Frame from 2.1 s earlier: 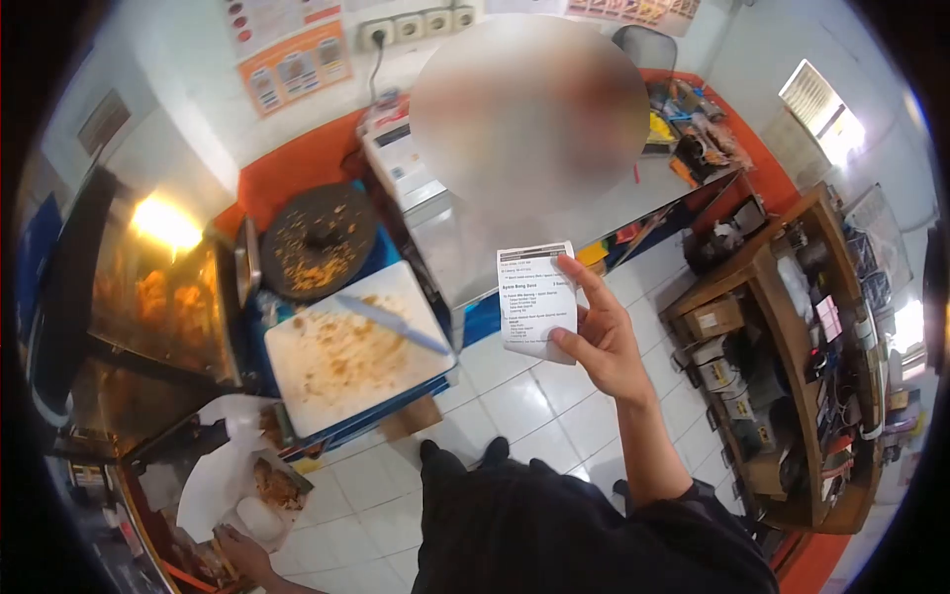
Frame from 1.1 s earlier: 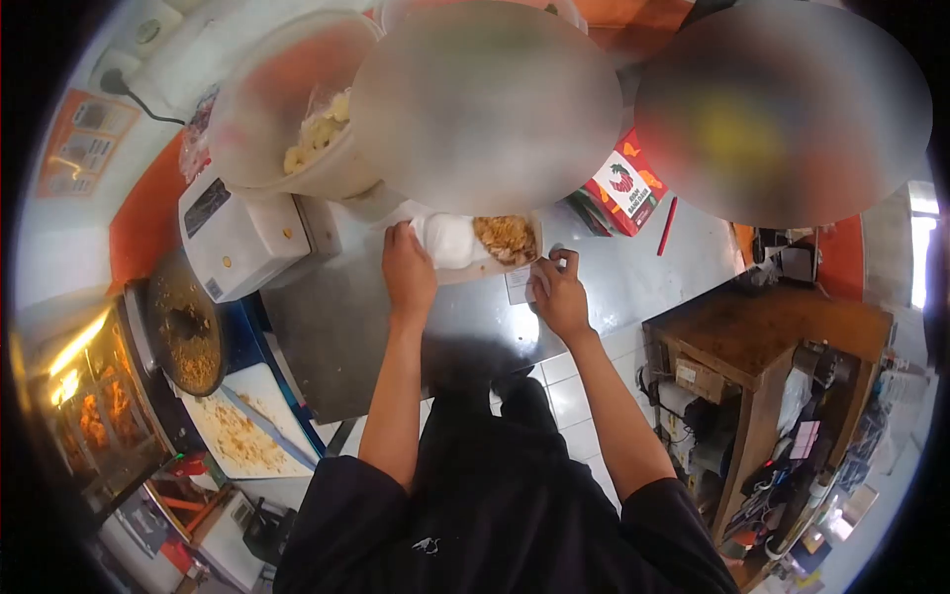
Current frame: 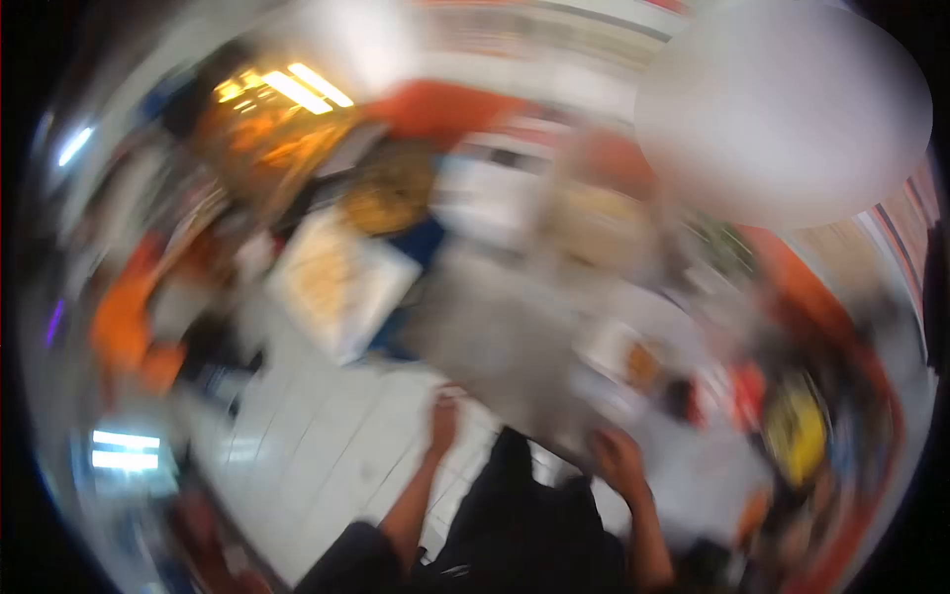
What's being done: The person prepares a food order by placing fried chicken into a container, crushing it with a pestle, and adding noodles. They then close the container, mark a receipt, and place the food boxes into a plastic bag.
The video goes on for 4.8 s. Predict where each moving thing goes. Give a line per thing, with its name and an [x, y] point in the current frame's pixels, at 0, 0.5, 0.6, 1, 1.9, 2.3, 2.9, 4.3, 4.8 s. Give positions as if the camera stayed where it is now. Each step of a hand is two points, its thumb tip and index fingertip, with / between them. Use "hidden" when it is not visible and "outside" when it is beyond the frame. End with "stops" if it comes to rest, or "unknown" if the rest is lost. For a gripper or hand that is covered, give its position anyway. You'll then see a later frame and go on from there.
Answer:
small sauce packet: hidden [816, 548] [816, 548] [810, 529] [620, 322] [620, 322] [620, 322] hidden hidden
red pen: [714, 458] [714, 458] [714, 458] [714, 458] [714, 458] [714, 459] [618, 424] hidden [625, 424]
left hand: [458, 396]/[459, 385] [564, 507]/[562, 493] [589, 512]/[586, 498] [553, 547]/[546, 538] [431, 527]/[432, 517] [572, 429]/[587, 415] [592, 431]/[609, 412] [600, 377]/[612, 348] [614, 342]/[619, 309]
right hand: [596, 444]/[595, 433] [808, 550]/[813, 540] [816, 551]/[822, 544] [818, 532]/[819, 531] [692, 357]/[699, 341] [713, 469]/[716, 457] [622, 411]/[627, 410] [625, 384]/[647, 354] [661, 362]/[676, 346]

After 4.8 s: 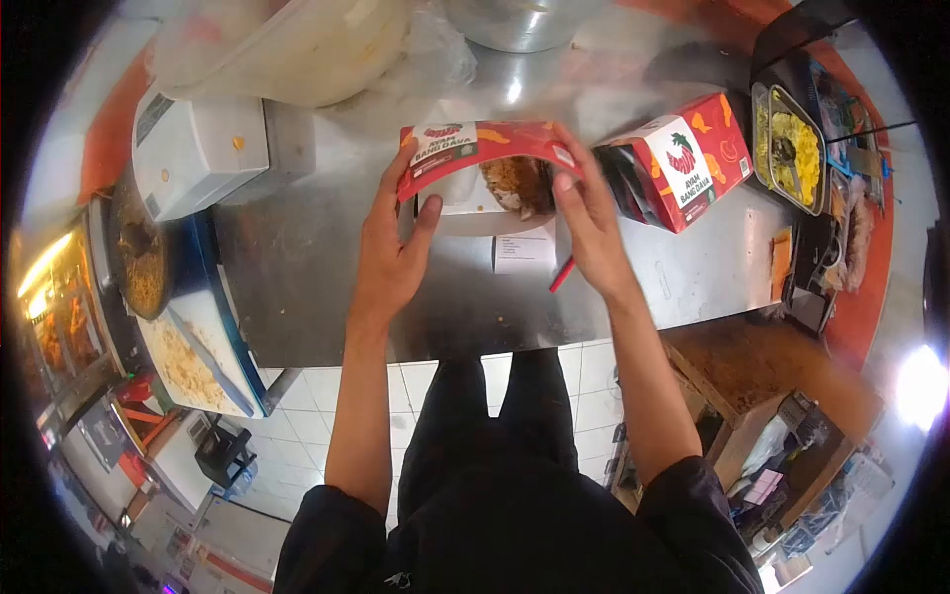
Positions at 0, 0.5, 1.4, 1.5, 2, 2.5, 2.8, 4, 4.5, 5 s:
white paper receipt: [524, 248] [524, 248] [524, 248] [524, 248] [524, 248] [524, 248] [569, 214] hidden hidden hidden
red meal box with rice and chicken: [487, 175] [483, 176] [510, 160] [499, 159] [651, 177] [511, 161] [503, 164] hidden hidden hidden
left hand: [445, 201]/[412, 142] [436, 231]/[431, 171] [489, 214]/[516, 122] [486, 214]/[509, 118] [666, 250]/[682, 162] [527, 219]/[504, 149] [508, 231]/[494, 151] unknown
right hand: [551, 180]/[561, 128] [536, 229]/[539, 162] [830, 294]/[831, 289] [831, 288]/[819, 287] [812, 308]/[808, 313] [590, 271]/[582, 277] [514, 222]/[514, 235] unknown

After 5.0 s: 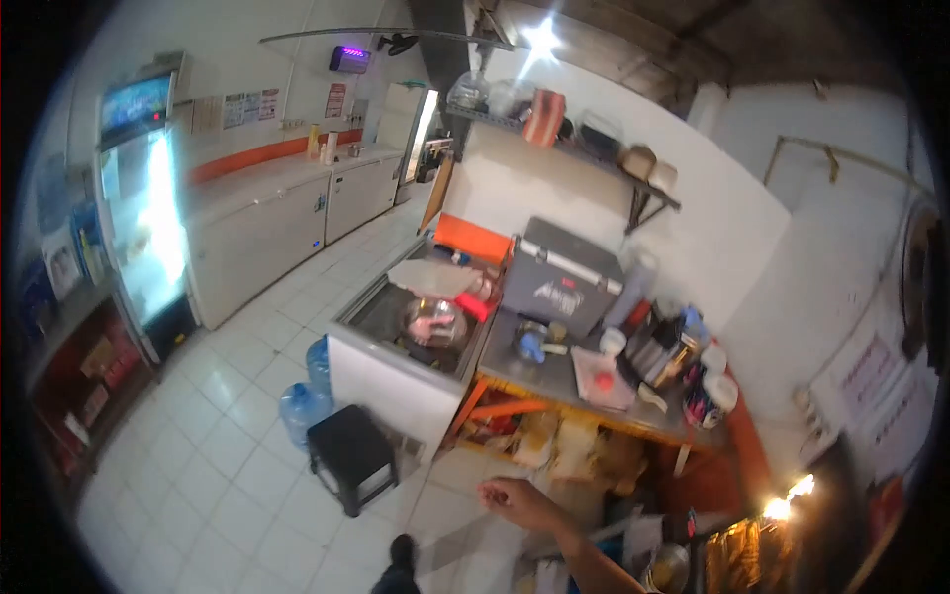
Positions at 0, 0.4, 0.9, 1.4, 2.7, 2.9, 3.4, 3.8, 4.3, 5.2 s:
small white, orange and green carton: hidden hidden [549, 100] [558, 98] [605, 60] [599, 121] [525, 437] outside outside outside
steel bowl: [668, 569] [668, 569] [668, 569] [668, 569] [668, 569] [668, 569] [668, 569] [668, 569] [668, 569] outside
metal serving spoon: hidden hidden hidden hidden hidden hidden hidden [578, 584] [578, 584] outside
left hand: [323, 583]/[323, 580] [411, 303]/[410, 295] [546, 154]/[537, 133] [549, 131]/[556, 116] [561, 120]/[564, 113] [532, 145]/[527, 145] [552, 469]/[539, 470] [685, 539]/[687, 540] [649, 569]/[647, 565] [669, 586]/[685, 573]
right hand: [492, 469]/[487, 457] [581, 147]/[576, 145] [557, 90]/[557, 90] [562, 95]/[565, 95] [608, 79]/[609, 76] [596, 101]/[594, 100] [495, 409]/[476, 414] outside outside outside

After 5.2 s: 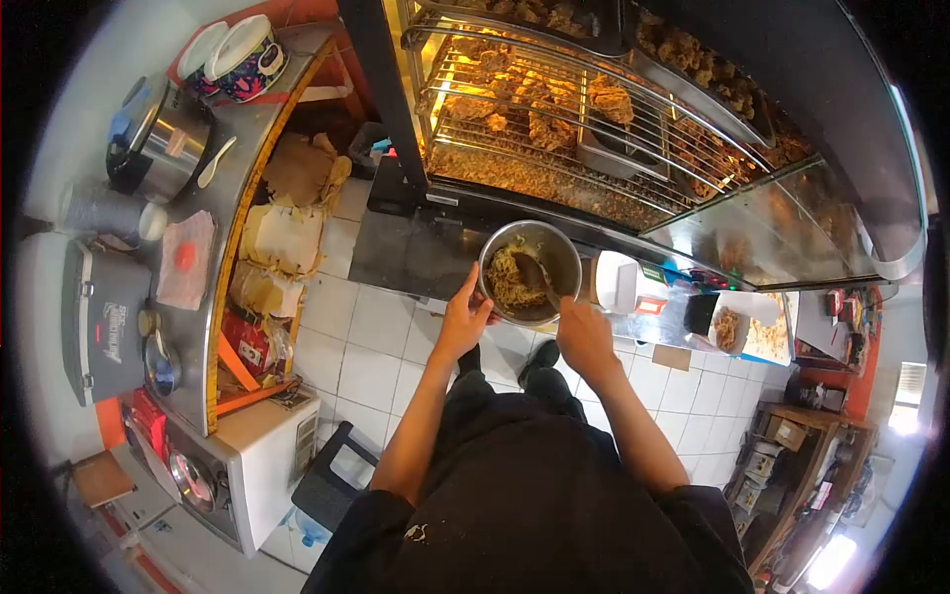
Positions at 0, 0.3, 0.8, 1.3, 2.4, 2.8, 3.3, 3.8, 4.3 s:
steel bowl: [530, 272] [528, 269] [525, 272] [529, 280] [662, 308] [677, 310] [697, 323] [685, 313] [703, 317]
metal serving spoon: [546, 288] [535, 301] [549, 302] [574, 296] [731, 274] [770, 283] [778, 294] [791, 302] [812, 323]
yellow noodles: [514, 276] [513, 269] [521, 266] [550, 277] [770, 314] [807, 315] [808, 321] [816, 322] [832, 328]
left hand: [493, 296]/[480, 259] [488, 299]/[479, 264] [487, 297]/[470, 280] [489, 305]/[478, 287] [651, 342]/[642, 331] [665, 343]/[653, 331] [697, 358]/[682, 345] [677, 344]/[670, 335] [706, 350]/[689, 334]
right hand: [568, 319]/[568, 315] [553, 319]/[556, 325] [579, 320]/[570, 327] [626, 331]/[620, 346] [821, 359]/[811, 368] [846, 370]/[834, 375] [845, 376]/[834, 382] [850, 379]/[840, 383] [855, 381]/[850, 390]

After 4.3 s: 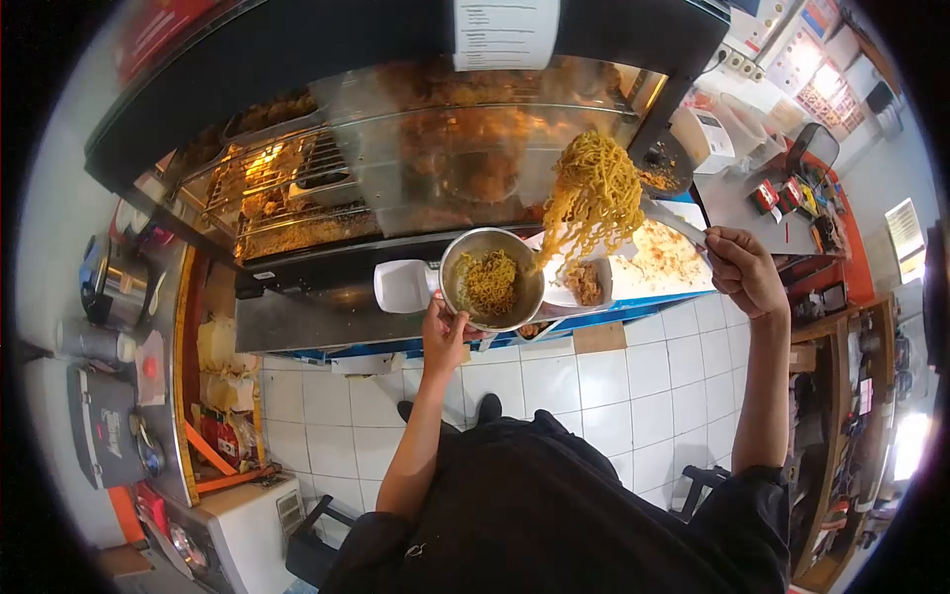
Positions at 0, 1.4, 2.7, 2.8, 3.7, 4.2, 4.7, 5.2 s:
steel bowl: [491, 279] [521, 252] [359, 279] [357, 280] [350, 267] [350, 262] [356, 269] [362, 264]
metal serving spoon: [662, 215] [614, 285] [399, 291] [394, 282] [366, 273] [375, 311] [402, 309] [412, 307]
yellow noodles: [595, 190] [564, 281] stops
left hand: [468, 308]/[458, 301] [473, 291]/[460, 272] [340, 317]/[334, 305] [338, 317]/[335, 307] [328, 308]/[318, 291] [334, 304]/[329, 290] [347, 315]/[340, 300] [361, 308]/[348, 288]
right hand: [714, 234]/[714, 251] [635, 306]/[630, 315] [455, 313]/[423, 288] [449, 304]/[416, 277] [405, 296]/[386, 272] [419, 319]/[410, 308] [440, 323]/[432, 311] [443, 334]/[440, 322]

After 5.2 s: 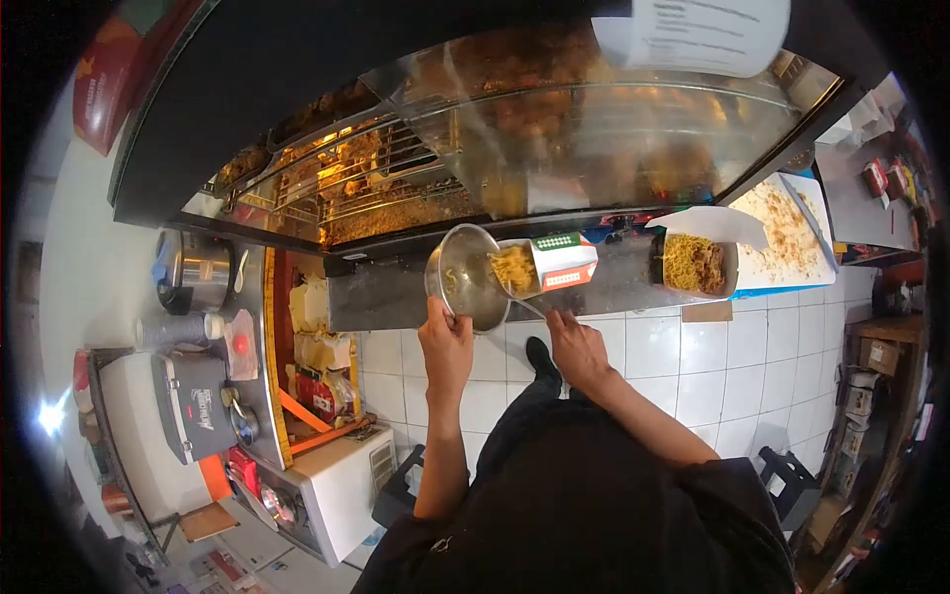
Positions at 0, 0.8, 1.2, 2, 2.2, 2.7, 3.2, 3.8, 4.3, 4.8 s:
steel bowl: [468, 279] [458, 286] [459, 289] [412, 305] [416, 300] [428, 293] [440, 290] stops
metal serving spoon: [524, 303] [495, 307] [484, 316] [712, 281] [694, 287] [711, 282] [727, 284] [744, 276] [723, 280] [713, 278]
left hand: [468, 319]/[451, 295] [450, 329]/[438, 305] [450, 330]/[439, 311] [399, 346]/[388, 338] [404, 338]/[393, 327] [420, 334]/[417, 329] [624, 322]/[615, 309] [670, 297]/[649, 273] [679, 287]/[673, 267] [676, 288]/[659, 256]
right hand: [558, 335]/[555, 321] [536, 338]/[530, 322] [533, 347]/[527, 328] [713, 314]/[708, 325] [699, 311]/[707, 328] [722, 302]/[730, 312] [746, 299]/[750, 306] [767, 295]/[765, 300] [748, 293]/[745, 301] [735, 294]/[731, 300]

